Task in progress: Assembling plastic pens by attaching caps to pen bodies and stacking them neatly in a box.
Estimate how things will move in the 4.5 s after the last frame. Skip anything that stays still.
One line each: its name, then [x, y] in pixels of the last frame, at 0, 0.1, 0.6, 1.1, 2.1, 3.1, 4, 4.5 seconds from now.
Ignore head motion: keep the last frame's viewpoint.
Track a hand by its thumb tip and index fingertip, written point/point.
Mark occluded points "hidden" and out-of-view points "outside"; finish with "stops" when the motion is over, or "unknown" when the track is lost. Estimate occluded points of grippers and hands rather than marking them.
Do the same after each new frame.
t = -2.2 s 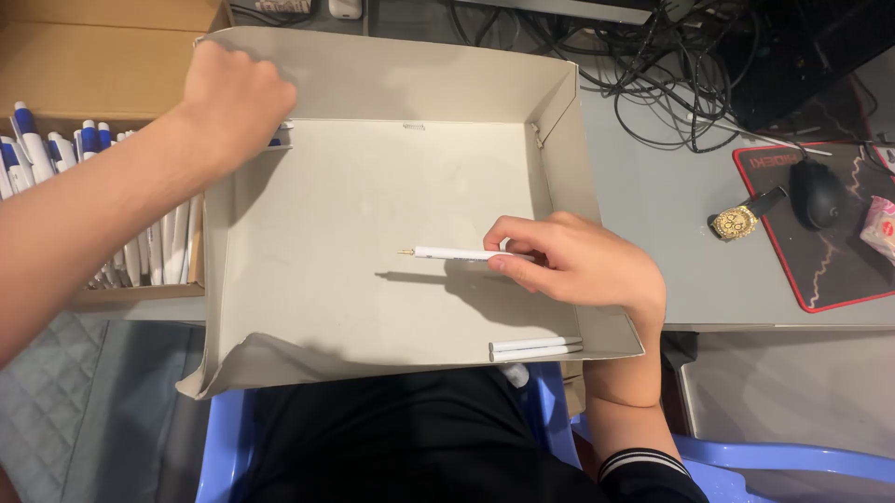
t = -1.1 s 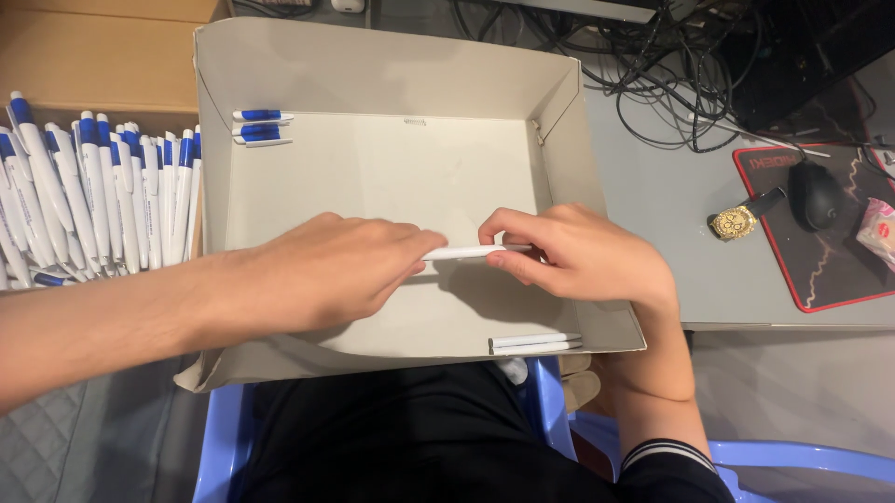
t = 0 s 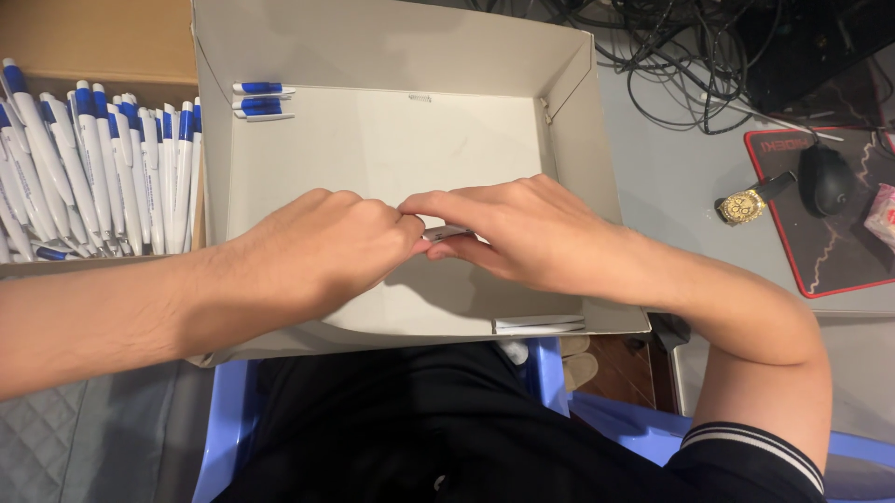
white pen barrel: [453, 232] [450, 234] [462, 226] [462, 180] [461, 112] hidden hidden hidden
thin white ink refill: hidden hidden [398, 238] [401, 229] [330, 279] hidden [236, 295] [236, 295]
left hand: [379, 246]/[370, 259] [376, 246]/[370, 265] [289, 236]/[323, 262] [375, 237]/[343, 241] [305, 265]/[291, 272] [270, 283]/[276, 274] [346, 213]/[335, 236] [358, 202]/[367, 213]
right hand: [440, 249]/[408, 206] [442, 245]/[408, 212] [457, 235]/[444, 220] [467, 215]/[442, 212] [462, 105]/[454, 116] [426, 98]/[461, 89] [454, 77]/[438, 86] [430, 92]/[456, 87]

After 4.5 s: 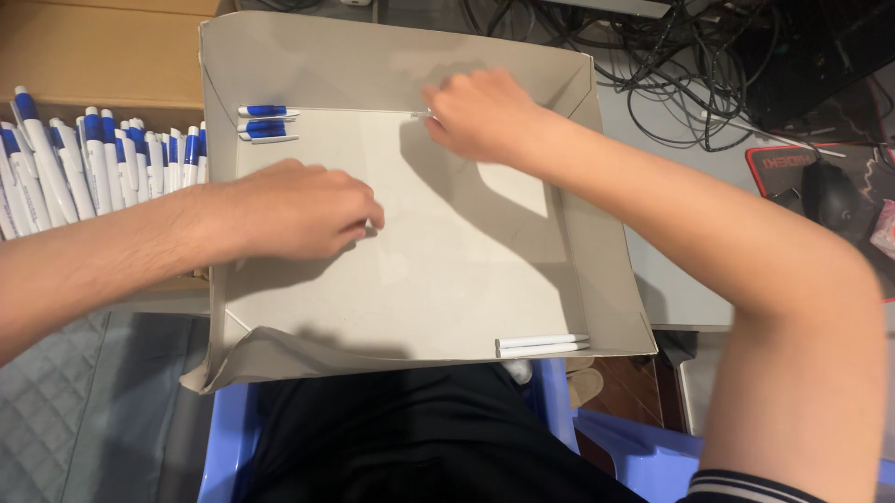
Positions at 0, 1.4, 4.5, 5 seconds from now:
white pen barrel: hidden [521, 332] [548, 323] [548, 323]
white pen barrel: hidden hidden [59, 196] [165, 199]
blue and white pen cap: hidden hidden [56, 128] [130, 148]
left hand: [359, 227]/[368, 237] [522, 94]/[531, 122] [66, 127]/[41, 114] unknown
right hand: [430, 117]/[455, 112] [525, 343]/[503, 331] [501, 304]/[506, 303] [502, 305]/[506, 306]

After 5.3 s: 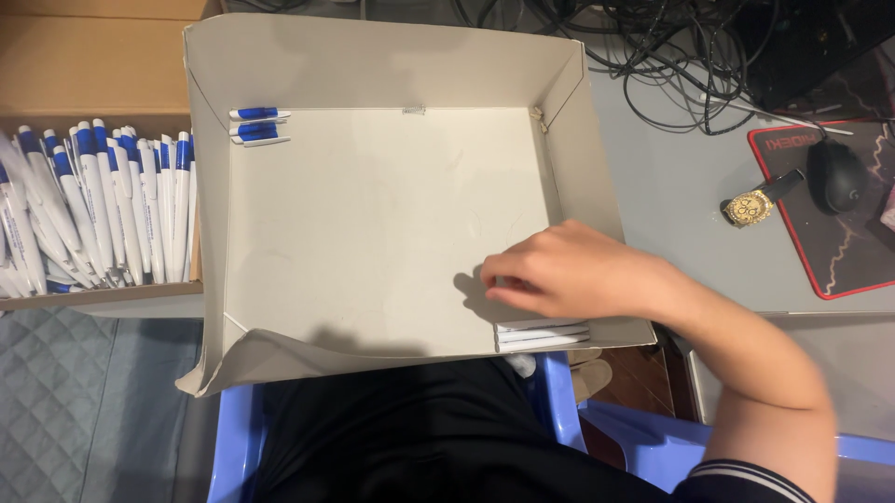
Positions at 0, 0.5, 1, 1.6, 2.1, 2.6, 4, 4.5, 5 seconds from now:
white pen barrel: [238, 204] [438, 202] [459, 234] [457, 245] [465, 241] [465, 239] stops
blue and white pen cap: [177, 170] [334, 210] [371, 244] [383, 255] [391, 256] [391, 250] [392, 253] [392, 245] [392, 245]
right hand: [498, 293]/[495, 291] [494, 263]/[492, 231] [499, 248]/[507, 256] [508, 234]/[514, 252] [510, 220]/[549, 257] [510, 222]/[544, 251] [513, 217]/[550, 243] [512, 218]/[547, 245] [510, 219]/[540, 247]

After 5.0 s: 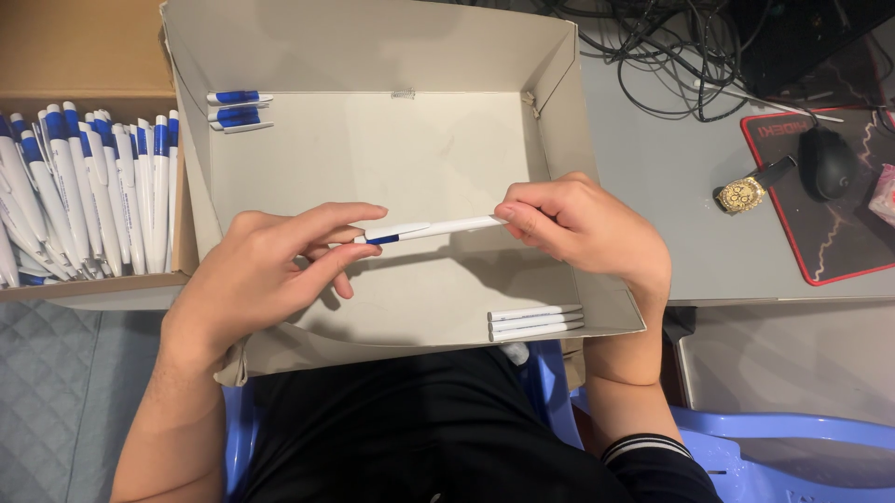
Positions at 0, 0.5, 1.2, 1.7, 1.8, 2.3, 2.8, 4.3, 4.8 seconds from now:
left hand: [362, 254]/[383, 219] [362, 257]/[386, 219] [355, 250]/[385, 218] [356, 249]/[385, 217] [357, 248]/[385, 214] [372, 270]/[390, 225] [366, 260]/[390, 238] [373, 270]/[386, 225] [367, 260]/[379, 241]
right hand: [503, 210]/[534, 239] [504, 212]/[526, 239] [498, 225]/[510, 225] [494, 232]/[511, 224] [494, 234]/[510, 222] [507, 208]/[515, 238] [504, 213]/[515, 241] [503, 214]/[513, 244] [499, 223]/[503, 234]

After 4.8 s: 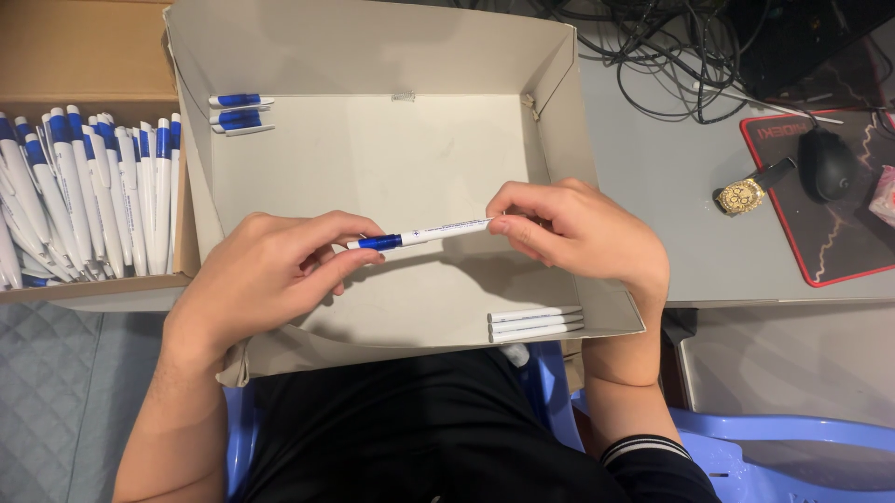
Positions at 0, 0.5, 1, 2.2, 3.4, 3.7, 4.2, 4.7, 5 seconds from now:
white pen barrel: [456, 228] [459, 231] [458, 230] [459, 223] [463, 223] [463, 209] [457, 222] stops
blue and white pen cap: [380, 243] [384, 243] [381, 245] [380, 230] [385, 230] [360, 195] [323, 102] [509, 64] [532, 78]
left hand: [367, 260]/[379, 241] [358, 246]/[375, 263] [371, 264]/[382, 235] [367, 258]/[388, 217] [356, 236]/[364, 261] [337, 205]/[357, 191] [310, 115]/[328, 99] [491, 65]/[505, 64] [507, 73]/[519, 78]

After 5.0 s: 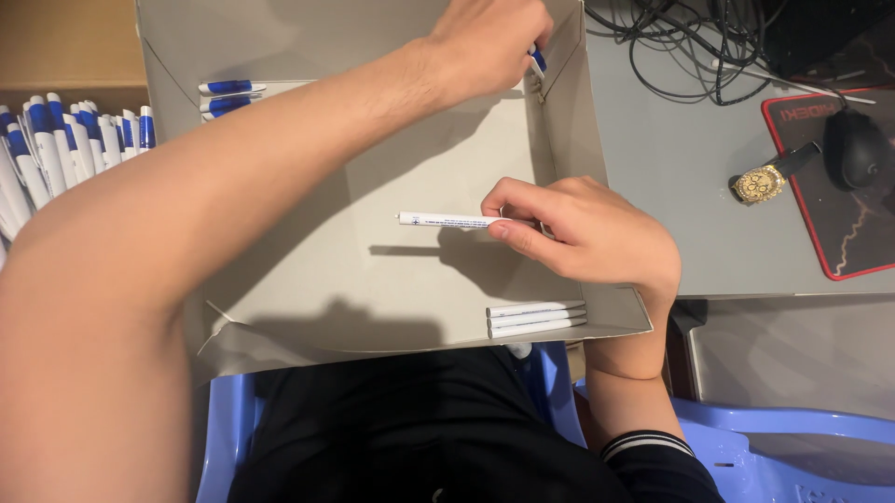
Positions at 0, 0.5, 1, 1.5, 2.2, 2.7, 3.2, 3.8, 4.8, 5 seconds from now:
white pen barrel: [454, 221] [454, 226] [452, 228] [454, 227] [464, 211] [449, 227] [462, 208] hidden [393, 93] [336, 130]
blue and white pen cap: [537, 60] [374, 49] [254, 81] [252, 91] [218, 88] stops
thin white ink refill: hidden hidden hidden hidden hidden hidden [395, 226] [358, 235] [261, 320] [237, 324]
left hand: [512, 54]/[524, 59] [330, 52]/[332, 57] [202, 72]/[221, 70] [191, 93]/[206, 97] [366, 220]/[376, 226] [361, 247]/[407, 206] [277, 248]/[351, 237] [243, 260]/[310, 243] [177, 283]/[220, 283] [192, 287]/[208, 291]
right hand: [498, 227]/[498, 226] [497, 231]/[496, 233] [494, 233]/[494, 237] [494, 232]/[492, 236] [503, 217]/[498, 213] [425, 254]/[393, 194] [445, 221]/[422, 198] [455, 179]/[448, 179] [384, 107]/[392, 92] [317, 160]/[331, 131]

